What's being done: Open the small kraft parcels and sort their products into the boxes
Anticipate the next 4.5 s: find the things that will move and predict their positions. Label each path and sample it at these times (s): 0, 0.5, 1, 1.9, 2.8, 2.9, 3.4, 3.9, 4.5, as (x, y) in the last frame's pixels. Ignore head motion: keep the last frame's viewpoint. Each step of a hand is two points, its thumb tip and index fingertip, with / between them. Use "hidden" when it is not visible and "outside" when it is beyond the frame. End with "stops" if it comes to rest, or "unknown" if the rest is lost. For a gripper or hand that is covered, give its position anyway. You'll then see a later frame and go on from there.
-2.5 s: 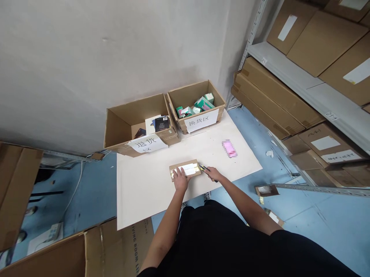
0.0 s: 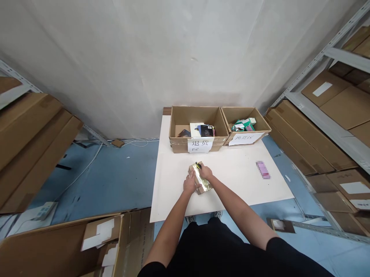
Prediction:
small kraft parcel with label and yellow tape: (200, 178) (199, 177) (204, 177) (216, 173) (215, 175) (215, 175) (217, 175) (222, 173) (220, 176)
black and yellow utility knife: (199, 166) (203, 177) (217, 185) (236, 174) (238, 178) (237, 182) (231, 178) (227, 160) (235, 166)
left hand: (200, 185)/(195, 171) (200, 184)/(195, 171) (204, 183)/(197, 171) (214, 177)/(209, 169) (212, 179)/(210, 171) (212, 179)/(210, 171) (215, 178)/(211, 171) (221, 185)/(221, 179) (222, 184)/(218, 171)
right hand: (199, 170)/(200, 167) (200, 182)/(202, 177) (215, 189)/(216, 186) (232, 169)/(235, 174) (233, 174)/(236, 178) (233, 177)/(236, 181) (227, 175)/(231, 177) (225, 163)/(228, 162) (230, 170)/(235, 167)

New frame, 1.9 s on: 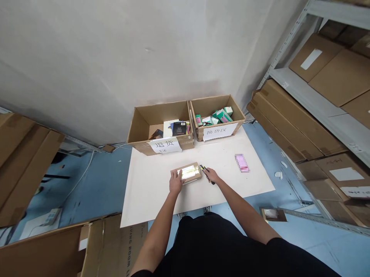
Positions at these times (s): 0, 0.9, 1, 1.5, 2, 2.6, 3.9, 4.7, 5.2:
black and yellow utility knife: (208, 174) (209, 178) (209, 182) (203, 178) (200, 159) (209, 164) (223, 177) (227, 177) (227, 177)
left hand: (185, 179)/(181, 171) (183, 181)/(182, 172) (183, 181)/(182, 172) (185, 180)/(181, 174) (190, 188)/(192, 180) (194, 185)/(191, 171) (191, 183)/(182, 175) (185, 184)/(176, 181) (179, 180)/(178, 184)
right hand: (202, 170)/(206, 174) (203, 175)/(207, 178) (203, 178)/(207, 181) (198, 175)/(203, 177) (196, 164)/(200, 162) (202, 170)/(208, 166) (222, 173)/(224, 175) (190, 174)/(195, 165) (188, 173)/(192, 163)

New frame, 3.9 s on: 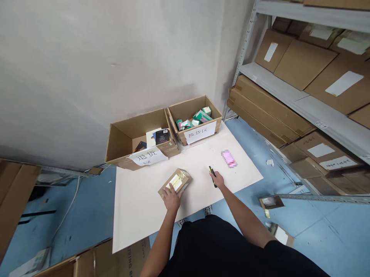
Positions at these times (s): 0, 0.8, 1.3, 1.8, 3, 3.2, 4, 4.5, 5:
small kraft parcel with label and yellow tape: (176, 185) (176, 189) (177, 187) (175, 187) (166, 189) (158, 191) (157, 195) (158, 194) (154, 189)
white foam wrapping sheet: hidden hidden hidden (135, 204) (135, 204) (122, 210) (142, 200) (140, 205) (117, 209)
left hand: (181, 189)/(171, 183) (175, 192)/(166, 191) (168, 190)/(169, 194) (159, 194)/(156, 185) (156, 211)/(159, 210) (150, 212)/(154, 210) (151, 217)/(154, 215) (151, 216)/(154, 214) (142, 209)/(145, 208)
right hand: (211, 173)/(214, 175) (179, 181)/(184, 170) (178, 180)/(180, 169) unknown

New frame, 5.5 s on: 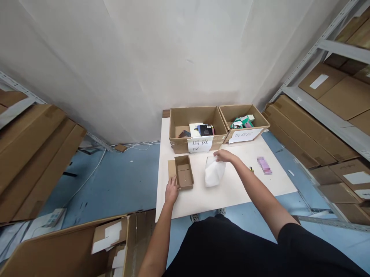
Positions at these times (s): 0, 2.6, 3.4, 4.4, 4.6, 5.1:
white foam wrapping sheet: (214, 172) (231, 167) (229, 176) stops
flat yellow and white product packet: hidden (220, 171) (223, 163) (220, 140) stops
right hand: (217, 161)/(215, 158) (232, 185)/(225, 175) (231, 166)/(229, 162) (227, 155)/(221, 149) (234, 146)/(233, 139) (238, 149)/(233, 143)

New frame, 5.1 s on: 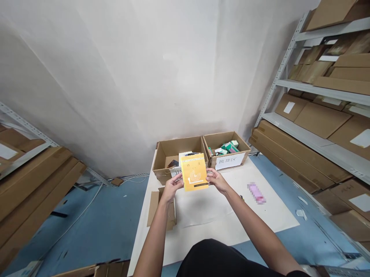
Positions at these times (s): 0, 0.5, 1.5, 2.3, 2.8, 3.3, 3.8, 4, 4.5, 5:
small kraft parcel with label and yellow tape: (157, 208) (157, 208) (157, 208) (157, 208) (157, 208) (157, 208) (157, 208) (166, 207) (173, 208) (205, 197)
white foam wrapping sheet: (201, 209) (201, 209) (201, 209) (201, 209) (201, 209) (208, 206) (200, 198) (185, 187) (194, 192) (203, 196)
flat yellow and white product packet: (194, 172) (196, 161) (194, 168) (195, 163) (194, 158) stops
left hand: (184, 182)/(183, 172) (197, 174)/(194, 167) (193, 176)/(190, 169) (187, 166)/(184, 162) (181, 155)/(175, 153) (194, 220)/(192, 215) (209, 228)/(212, 216) (183, 226)/(187, 217) (168, 232)/(171, 224) (200, 218)/(204, 217)
right hand: (206, 178)/(204, 171) (196, 182)/(192, 172) (198, 179)/(196, 170) (201, 166)/(200, 163) unknown

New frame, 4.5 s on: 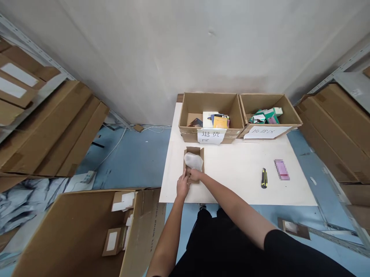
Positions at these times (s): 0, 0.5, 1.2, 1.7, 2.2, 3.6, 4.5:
small kraft parcel with label and yellow tape: (194, 165) (233, 164) outside (289, 213) (289, 213) hidden hidden
white foam wrapping sheet: (227, 160) (235, 166) outside hidden hidden hidden hidden
left hand: (190, 183)/(192, 177) (223, 181)/(226, 180) (363, 274)/(364, 275) (352, 250)/(363, 247) (277, 212)/(279, 203) (96, 252)/(88, 249) (128, 206)/(120, 206)

